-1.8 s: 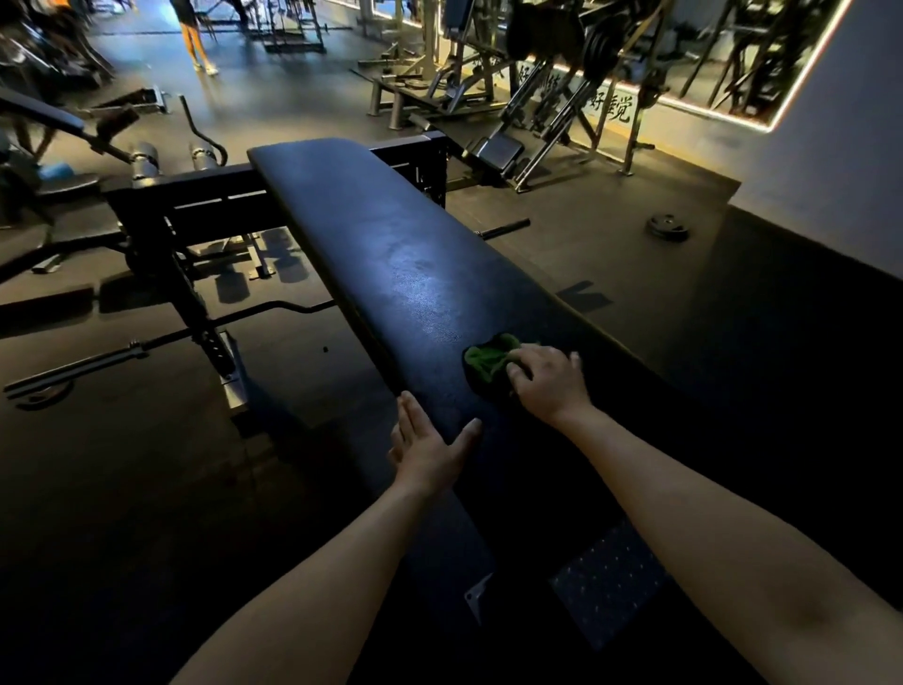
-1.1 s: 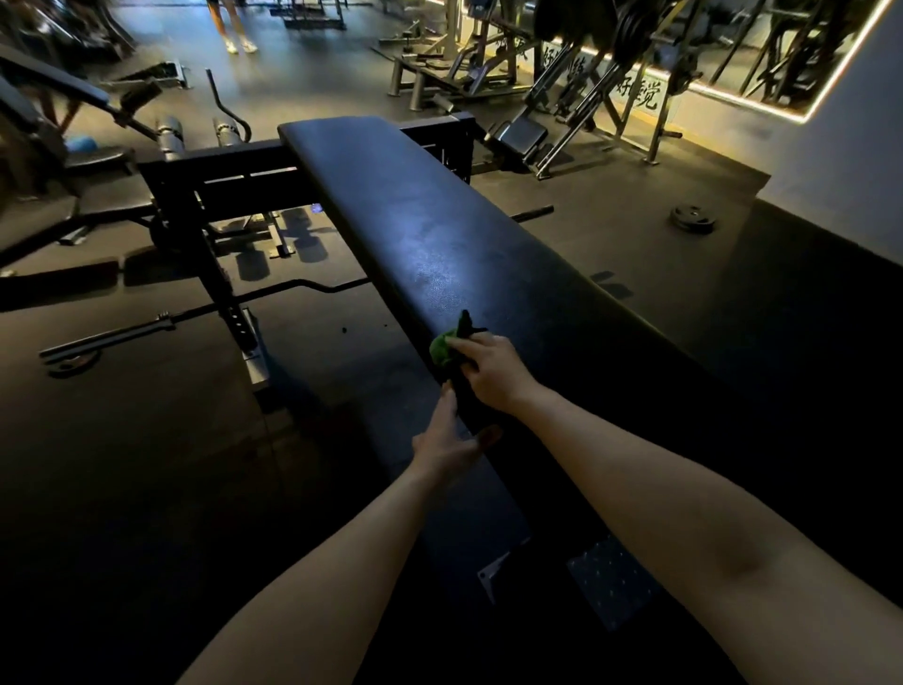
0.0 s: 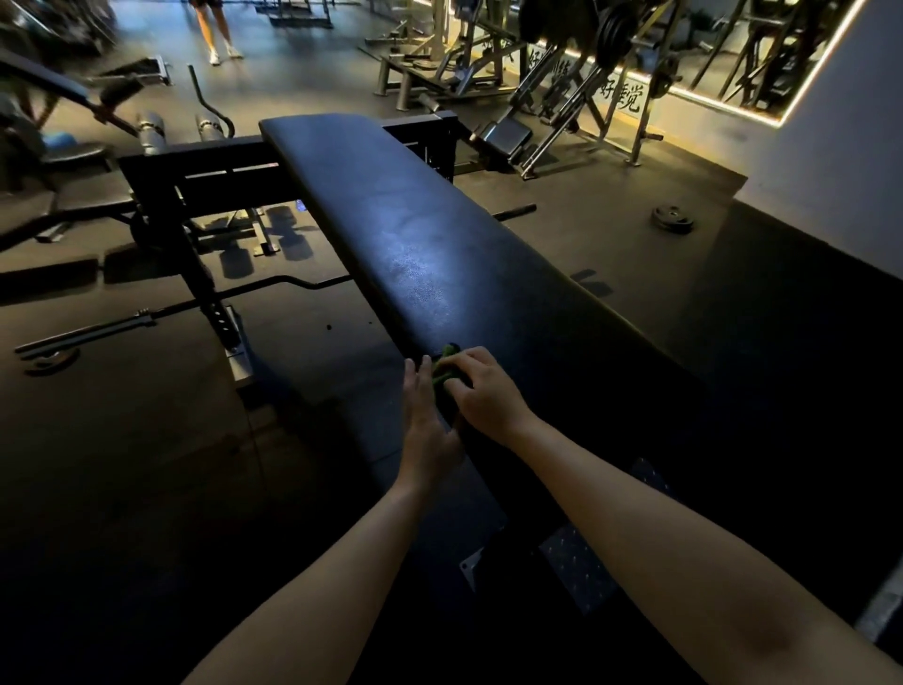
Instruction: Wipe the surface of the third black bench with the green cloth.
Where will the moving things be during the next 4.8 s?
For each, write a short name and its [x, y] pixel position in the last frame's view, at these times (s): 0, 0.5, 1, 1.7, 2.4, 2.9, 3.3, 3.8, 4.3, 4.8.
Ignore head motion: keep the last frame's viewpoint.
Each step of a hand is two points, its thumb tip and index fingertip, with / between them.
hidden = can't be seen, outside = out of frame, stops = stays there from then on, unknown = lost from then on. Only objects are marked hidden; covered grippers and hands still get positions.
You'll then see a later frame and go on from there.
green cloth with black trim: [446, 367] [477, 376] [494, 449] [542, 501] [555, 516] [567, 454] [521, 448] [437, 345] [445, 376] [434, 353]
left hand: [471, 404]/[428, 359] [480, 376]/[460, 382] [505, 457]/[490, 469] [563, 508]/[538, 515] [561, 527]/[539, 506] [585, 497]/[571, 483] [520, 460]/[508, 435] [438, 336]/[393, 334] [447, 389]/[434, 382] [440, 350]/[403, 351]
right hand: [449, 380]/[442, 367] [516, 423]/[505, 392] [539, 437]/[525, 420] [556, 452]/[541, 420] [576, 448]/[552, 424] [600, 439]/[584, 414] [572, 418]/[560, 401] [474, 364]/[467, 348] [480, 366]/[471, 348] [474, 371]/[464, 359]

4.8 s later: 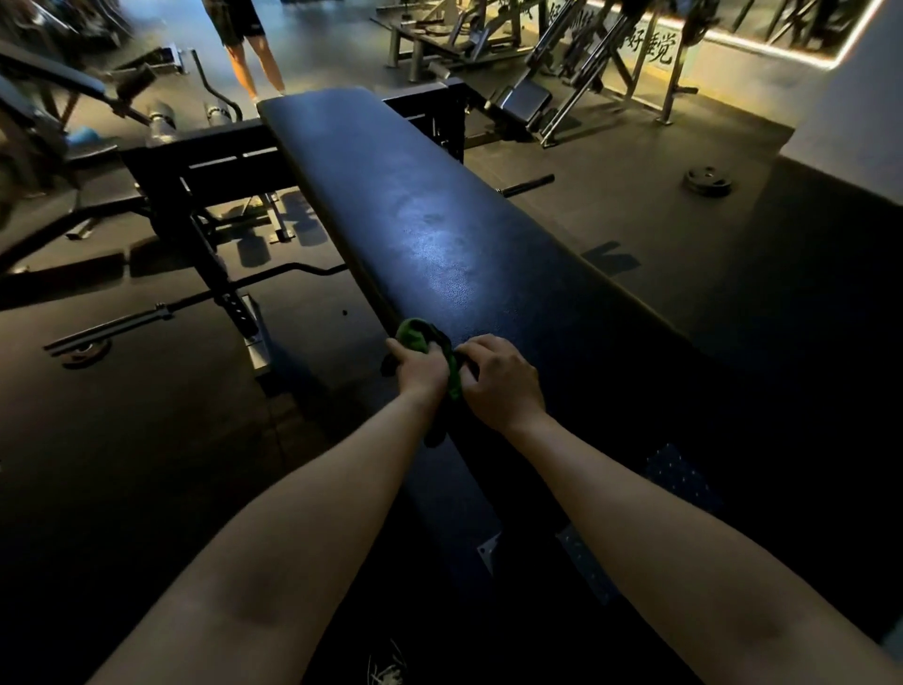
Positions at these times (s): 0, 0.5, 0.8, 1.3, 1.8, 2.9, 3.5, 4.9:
green cloth with black trim: [426, 346] [427, 393] [430, 368] [376, 340] [387, 245] [428, 336] [386, 306] [348, 265]
left hand: [430, 343]/[394, 344] [441, 404]/[439, 402] [434, 366]/[412, 359] [390, 349]/[386, 339] [398, 250]/[403, 241] [362, 281]/[387, 254] [354, 280]/[380, 253] [340, 254]/[365, 234]
right hand: [465, 366]/[455, 352] [468, 366]/[459, 361] [471, 373]/[464, 366] [401, 327]/[400, 319] [382, 248]/[387, 243] [422, 352]/[440, 323] [382, 329]/[398, 293] [334, 277]/[347, 255]

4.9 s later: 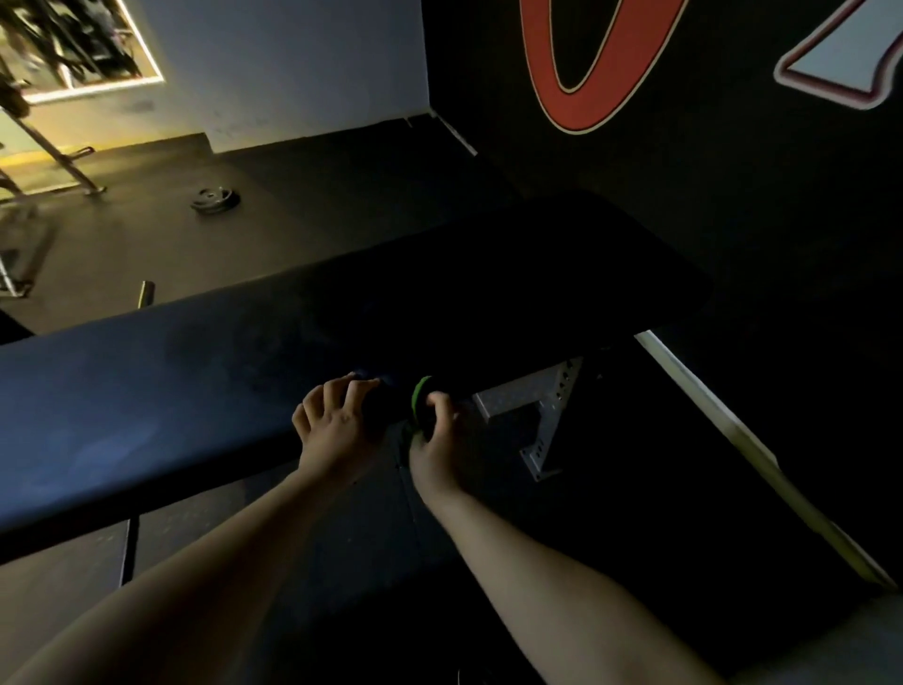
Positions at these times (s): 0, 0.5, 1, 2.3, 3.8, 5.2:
green cloth with black trim: [422, 401] [479, 367] [315, 447] [272, 452] [260, 396] [31, 526]
left hand: [385, 417]/[372, 377] [383, 419]/[373, 375] [307, 439]/[294, 390] [144, 503]/[122, 451] [96, 524]/[73, 473] outside
right hand: [419, 431]/[413, 395] [482, 387]/[481, 358] [313, 454]/[303, 438] [278, 466]/[279, 435] [267, 439]/[252, 401] [46, 574]/[17, 521]

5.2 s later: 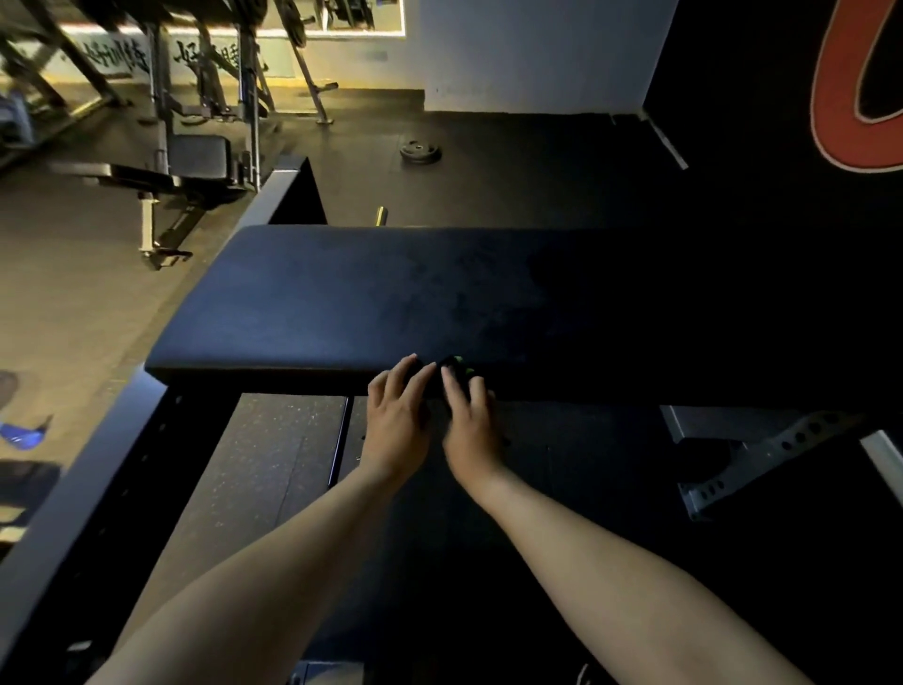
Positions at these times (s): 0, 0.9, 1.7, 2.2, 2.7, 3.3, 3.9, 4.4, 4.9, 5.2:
green cloth with black trim: [456, 374] [195, 362] [168, 370] [168, 376] [262, 382] [234, 376] [352, 375] [443, 383] [451, 374] [559, 391]
left hand: [418, 407]/[428, 363] [209, 356]/[197, 365] [182, 365]/[178, 371] [188, 362]/[169, 371] [289, 372]/[272, 376] [258, 353]/[245, 363] [378, 353]/[363, 359] [477, 364]/[455, 367] [492, 351]/[469, 356] [595, 387]/[583, 381]
right hand: [455, 416]/[449, 366] [330, 400]/[308, 375] [279, 361]/[272, 346] [278, 363]/[270, 350] [328, 363]/[326, 345] [333, 364]/[327, 346] [442, 368]/[433, 349] [545, 364]/[531, 352] [576, 386]/[548, 354] [617, 389]/[597, 360]

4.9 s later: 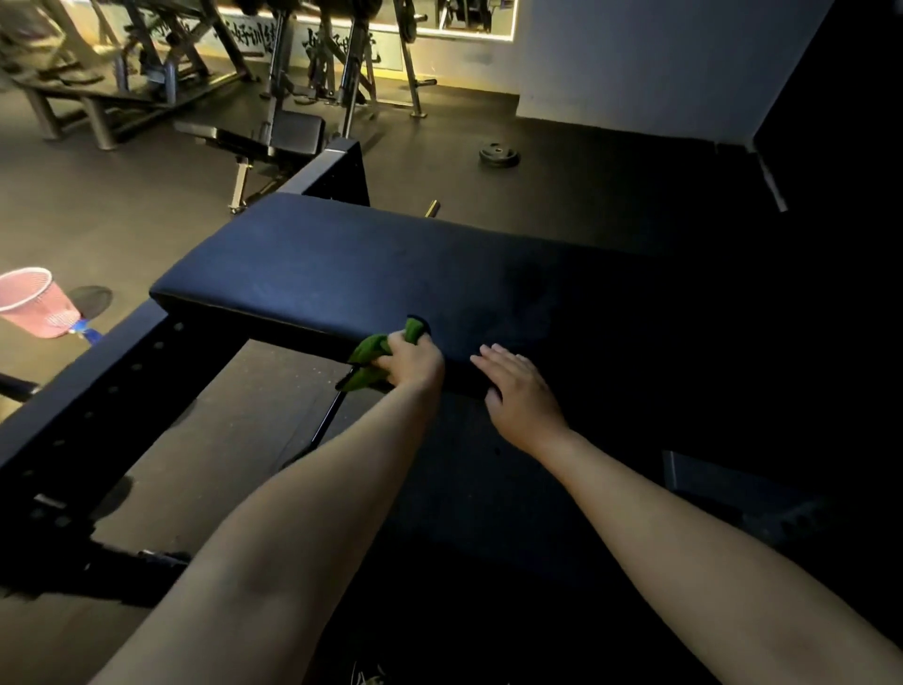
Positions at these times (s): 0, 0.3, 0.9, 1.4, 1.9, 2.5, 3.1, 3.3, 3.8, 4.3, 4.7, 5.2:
green cloth with black trim: [381, 350] [467, 386] [496, 324] [475, 323] [659, 404] outside outside outside outside outside outside [752, 129]
left hand: [422, 336]/[407, 339] [504, 391]/[495, 383] [455, 341]/[442, 310] [434, 363]/[430, 324] [632, 419]/[639, 375] outside outside outside outside outside outside/[876, 184] [742, 133]/[726, 134]
right hand: [495, 387]/[477, 352] [529, 399]/[518, 367] [545, 339]/[532, 318] [493, 342]/[494, 313] [652, 422]/[671, 402] outside outside outside outside outside outside [766, 111]/[748, 105]

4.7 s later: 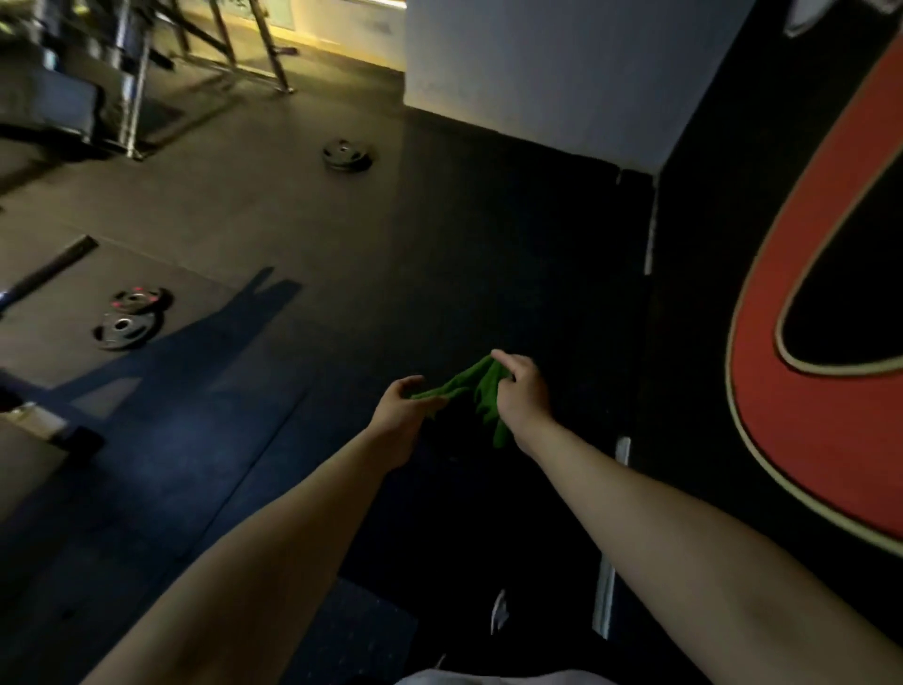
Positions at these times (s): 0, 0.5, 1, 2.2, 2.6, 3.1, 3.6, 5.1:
green cloth with black trim: [468, 398] [374, 218] [199, 154] outside outside outside outside outside
left hand: [448, 402]/[427, 380] [351, 224]/[336, 220] [179, 172]/[177, 161] outside outside outside outside outside
right hand: [515, 383]/[493, 355] [398, 191]/[379, 175] [205, 120]/[183, 123] outside outside outside outside outside

